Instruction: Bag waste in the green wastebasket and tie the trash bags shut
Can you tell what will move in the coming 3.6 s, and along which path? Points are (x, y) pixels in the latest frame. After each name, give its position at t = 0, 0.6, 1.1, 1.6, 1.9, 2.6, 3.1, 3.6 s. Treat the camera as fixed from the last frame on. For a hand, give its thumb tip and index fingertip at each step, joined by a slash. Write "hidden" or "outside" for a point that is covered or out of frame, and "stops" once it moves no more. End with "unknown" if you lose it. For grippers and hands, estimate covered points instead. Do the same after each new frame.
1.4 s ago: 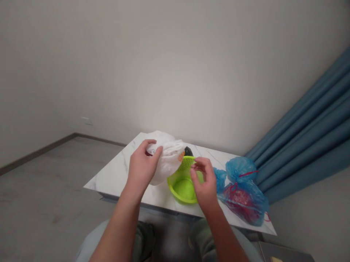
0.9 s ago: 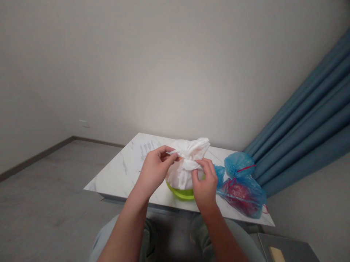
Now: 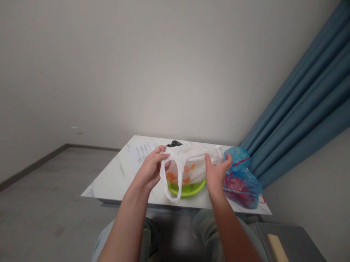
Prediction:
white plastic bag with orange print: (189, 167) (189, 162) (184, 164) (182, 167) (186, 172) (183, 173) (183, 173) (185, 171)
left hand: (171, 155)/(164, 153) (164, 161)/(161, 146) (159, 154)/(161, 164) (162, 162)/(165, 158) (172, 168)/(174, 164) (170, 156)/(166, 160) (168, 151)/(171, 146) (172, 147)/(178, 144)
right hand: (209, 155)/(228, 152) (223, 156)/(224, 158) (211, 155)/(212, 158) (204, 168)/(205, 171) (210, 160)/(207, 162) (195, 160)/(197, 160) (209, 163)/(208, 164) (209, 156)/(209, 151)

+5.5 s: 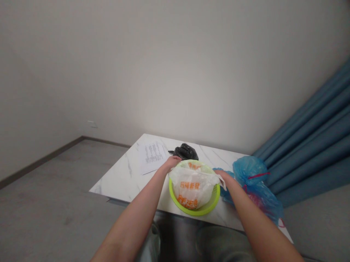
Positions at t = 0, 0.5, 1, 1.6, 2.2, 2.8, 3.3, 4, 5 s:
white plastic bag with orange print: (194, 186) (195, 186) (195, 185) (195, 186) (197, 187) (195, 185) (198, 183) (200, 182) (202, 179)
green plastic wastebasket: (194, 191) (195, 192) (196, 190) (196, 191) (197, 191) (195, 188) (198, 189) (200, 185) (201, 184)
left hand: (182, 161)/(182, 161) (172, 173)/(177, 165) (170, 176)/(176, 166) (171, 190)/(178, 170) (172, 184)/(177, 172) (172, 195)/(175, 174) (178, 195)/(178, 186) (179, 200)/(178, 203) (182, 174)/(181, 169)
right hand: (211, 171)/(211, 171) (224, 188)/(222, 180) (227, 187)/(226, 179) (221, 197)/(219, 180) (220, 203)/(222, 206) (217, 206)/(219, 197) (216, 206)/(219, 202) (220, 216)/(213, 203) (196, 197)/(195, 183)

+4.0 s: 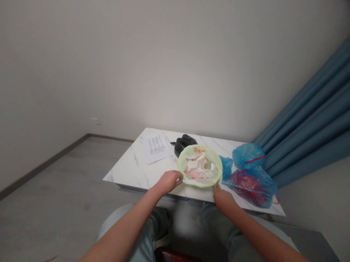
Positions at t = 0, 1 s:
left hand: (181, 182)/(180, 184) (183, 161)/(182, 156)
right hand: (219, 194)/(213, 185) (197, 181)/(196, 169)

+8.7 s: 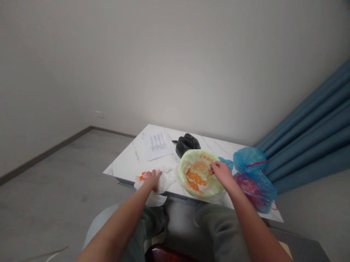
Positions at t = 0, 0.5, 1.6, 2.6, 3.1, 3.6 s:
crumpled white plastic waste: (156, 183) (176, 161) (206, 161) (197, 175) (200, 181) (200, 181)
left hand: (162, 188)/(161, 173) (164, 156)/(168, 154) (204, 163)/(203, 157) (182, 161)/(183, 158) (178, 158)/(177, 157) (175, 159)/(174, 162)
right hand: (212, 165)/(209, 168) (199, 155)/(201, 145) (216, 149)/(211, 150) (200, 171)/(198, 165) (204, 158)/(202, 159) (225, 156)/(221, 159)

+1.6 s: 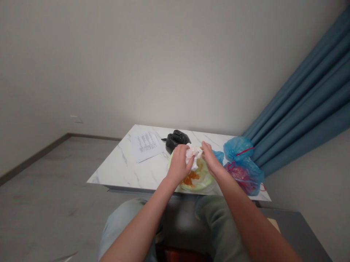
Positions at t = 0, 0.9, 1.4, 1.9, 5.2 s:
white plastic bag with orange print: (194, 177) (192, 166) (192, 168) stops
crumpled white plastic waste: (194, 155) (188, 169) (189, 175) stops
left hand: (193, 157)/(191, 151) (172, 158)/(172, 156) (167, 155)/(166, 155) (164, 158)/(164, 160) (173, 158)/(172, 161)
right hand: (203, 142)/(199, 144) (191, 166)/(189, 160) (194, 152)/(192, 153) (215, 148)/(211, 152) unknown

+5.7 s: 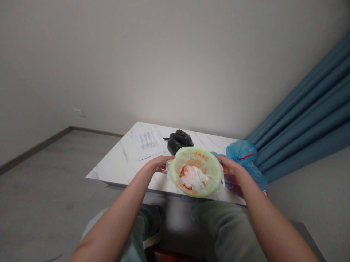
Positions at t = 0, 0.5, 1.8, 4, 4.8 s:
white plastic bag with orange print: (196, 170) (196, 170) (191, 175) (188, 176) (188, 174)
green plastic wastebasket: (196, 173) (196, 173) (191, 176) stops
left hand: (176, 158)/(174, 161) (177, 160)/(174, 162) (170, 149)/(170, 148) (169, 170)/(161, 173) unknown
right hand: (214, 159)/(212, 163) (215, 161)/(212, 163) (215, 157)/(219, 164) (209, 158)/(210, 159) (210, 148)/(213, 157)

